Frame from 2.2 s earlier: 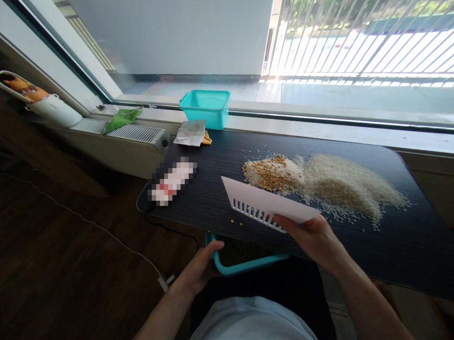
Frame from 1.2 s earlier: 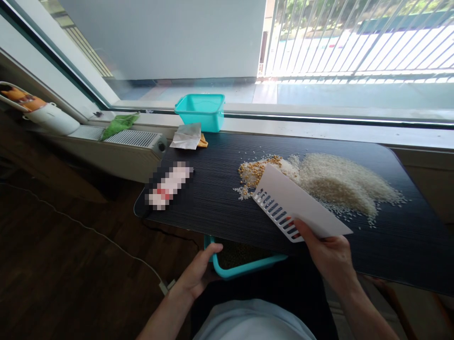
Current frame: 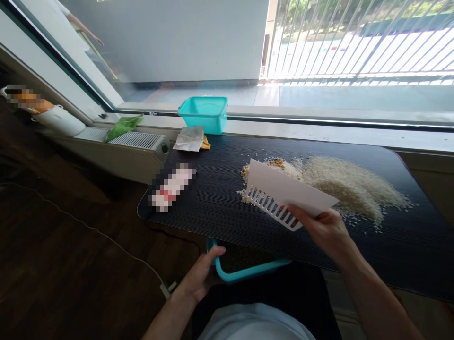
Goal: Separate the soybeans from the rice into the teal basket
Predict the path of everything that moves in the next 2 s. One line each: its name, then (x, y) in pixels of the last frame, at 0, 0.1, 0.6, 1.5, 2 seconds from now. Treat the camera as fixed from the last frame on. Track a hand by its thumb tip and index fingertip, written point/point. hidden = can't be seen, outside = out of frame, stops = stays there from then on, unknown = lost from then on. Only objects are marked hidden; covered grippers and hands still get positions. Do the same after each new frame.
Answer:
white slotted plastic scraper: (285, 194) (290, 195) (290, 194) (283, 200) (244, 212)
teal basket with dark beans: (246, 262) (247, 261) (242, 260) (242, 259) (235, 257)
left hand: (225, 247)/(229, 249) (225, 246)/(229, 248) (220, 246)/(224, 245) (220, 246)/(225, 246) (213, 247)/(217, 245)
right hand: (288, 206)/(288, 206) (292, 208)/(291, 206) (292, 209)/(292, 205) (286, 214)/(284, 209) (256, 226)/(251, 221)

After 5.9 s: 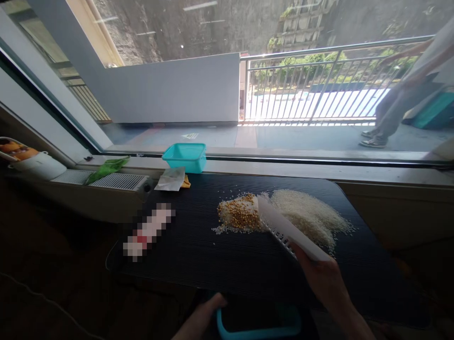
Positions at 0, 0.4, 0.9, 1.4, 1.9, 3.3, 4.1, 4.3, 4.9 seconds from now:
white slotted plastic scraper: (289, 230) (285, 237) (296, 255) (270, 274) (297, 244) (264, 259) (296, 241) (293, 235) (287, 233)
teal basket with dark beans: (258, 318) (261, 319) (259, 320) (253, 320) (252, 322) (247, 320) (245, 321) (249, 322) (250, 320)
left hand: (222, 321)/(222, 296) (224, 294)/(230, 292) (227, 297)/(234, 295) (221, 298)/(229, 297) (220, 300)/(228, 299) (216, 299)/(224, 299) (215, 300)/(220, 305) (219, 300)/(224, 301) (219, 300)/(225, 298)
right hand: (294, 246)/(291, 238) (292, 256)/(290, 247) (302, 269)/(300, 261) (281, 284)/(275, 280) (302, 261)/(302, 257) (275, 270)/(269, 260) (299, 260)/(300, 256) (296, 251)/(298, 251) (290, 245)/(291, 243)

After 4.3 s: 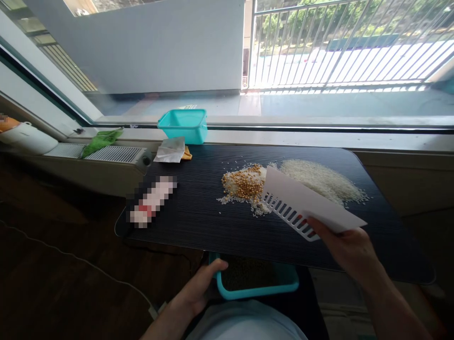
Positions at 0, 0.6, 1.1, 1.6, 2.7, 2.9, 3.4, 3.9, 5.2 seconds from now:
white slotted plastic scraper: (305, 204) (299, 202) (301, 205) (296, 207) (281, 246) (306, 204) (291, 196) (259, 188) (204, 186)
teal basket with dark beans: (255, 278) (255, 276) (255, 276) (255, 276) (241, 275) (244, 276) (250, 276) (236, 271) (200, 264)
left hand: (227, 261)/(231, 261) (227, 260)/(232, 259) (226, 260)/(231, 258) (227, 260)/(232, 260) (214, 260)/(221, 262) (217, 260)/(222, 263) (222, 259)/(228, 263) (209, 257)/(215, 259) (172, 256)/(179, 259)
right hand: (308, 218)/(308, 218) (302, 213)/(301, 211) (305, 217)/(304, 214) (301, 221)/(299, 219) (294, 252)/(283, 249) (308, 219)/(307, 217) (295, 208)/(294, 206) (264, 201)/(262, 197) (214, 192)/(216, 192)

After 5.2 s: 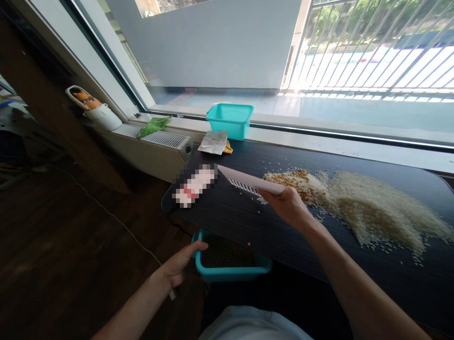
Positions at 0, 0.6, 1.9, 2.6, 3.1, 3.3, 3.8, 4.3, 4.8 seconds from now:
white slotted plastic scraper: (248, 183) (221, 216) (304, 201) (312, 204) (297, 202) (295, 203) (273, 237) (335, 247) (351, 219)
teal basket with dark beans: (231, 258) (220, 254) (253, 270) (254, 270) (255, 271) (256, 269) (255, 271) (265, 277) (285, 290)
left hand: (207, 243)/(211, 247) (196, 240)/(202, 244) (227, 250)/(228, 253) (228, 250)/(230, 252) (228, 250)/(231, 253) (229, 250)/(232, 254) (227, 252)/(235, 256) (236, 256)/(242, 260) (255, 262)/(257, 267)
right hand: (260, 191)/(259, 191) (239, 220)/(232, 222) (310, 213)/(306, 208) (319, 217)/(315, 210) (305, 216)/(300, 209) (304, 216)/(298, 208) (289, 241)/(282, 242) (346, 263)/(334, 251) (358, 236)/(352, 228)

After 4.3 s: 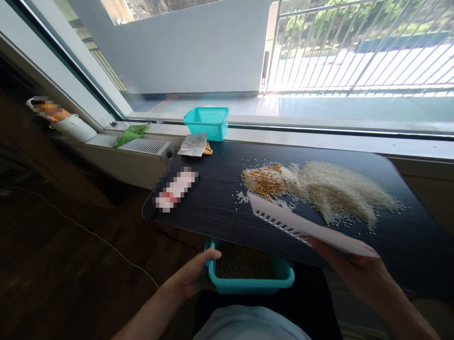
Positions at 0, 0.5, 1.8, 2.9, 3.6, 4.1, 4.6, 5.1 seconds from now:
white slotted plastic scraper: (302, 227) (315, 202) (315, 209) (312, 215) (300, 218) (292, 220) (343, 204) (318, 214)
teal basket with dark beans: (249, 267) (268, 276) (265, 275) (263, 273) (262, 271) (260, 273) (263, 275) (264, 275)
left hand: (220, 252)/(227, 256) (238, 254)/(243, 260) (236, 255)/(241, 257) (234, 253)/(238, 258) (233, 252)/(240, 257) (231, 253)/(236, 257) (236, 250)/(240, 257) (236, 251)/(241, 257)
right hand: (310, 239)/(301, 231) (321, 215)/(317, 209) (321, 222)/(318, 217) (321, 230)/(318, 225) unknown

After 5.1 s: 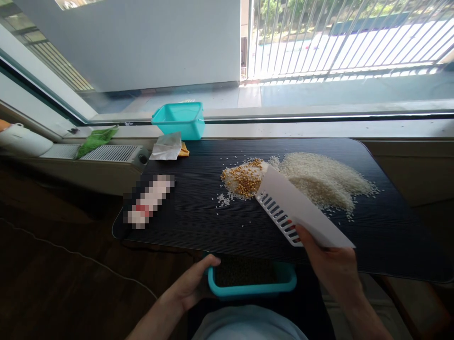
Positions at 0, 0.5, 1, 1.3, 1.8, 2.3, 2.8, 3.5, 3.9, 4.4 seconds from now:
white slotted plastic scraper: (298, 209) (255, 200) (276, 206) (322, 211) (376, 231) (370, 239) (312, 275) (309, 197) (297, 195) (309, 212)
teal basket with dark beans: (250, 277) (251, 277) (259, 278) (268, 280) (269, 281) (273, 283) (257, 280) stops
left hand: (220, 257)/(227, 261) (220, 257)/(227, 260) (225, 259)/(233, 261) (233, 260)/(241, 263) (235, 260)/(242, 264) (239, 261)/(245, 265) (227, 260)/(234, 266) (228, 259)/(233, 262) stops
right hand: (297, 225)/(296, 220) (257, 217)/(252, 211) (277, 225)/(273, 220) (319, 234)/(318, 232) (373, 251)/(374, 248) (373, 265)/(370, 255) (331, 287)/(311, 275) (314, 212)/(311, 209) (303, 213)/(299, 207) (316, 226)/(310, 218)

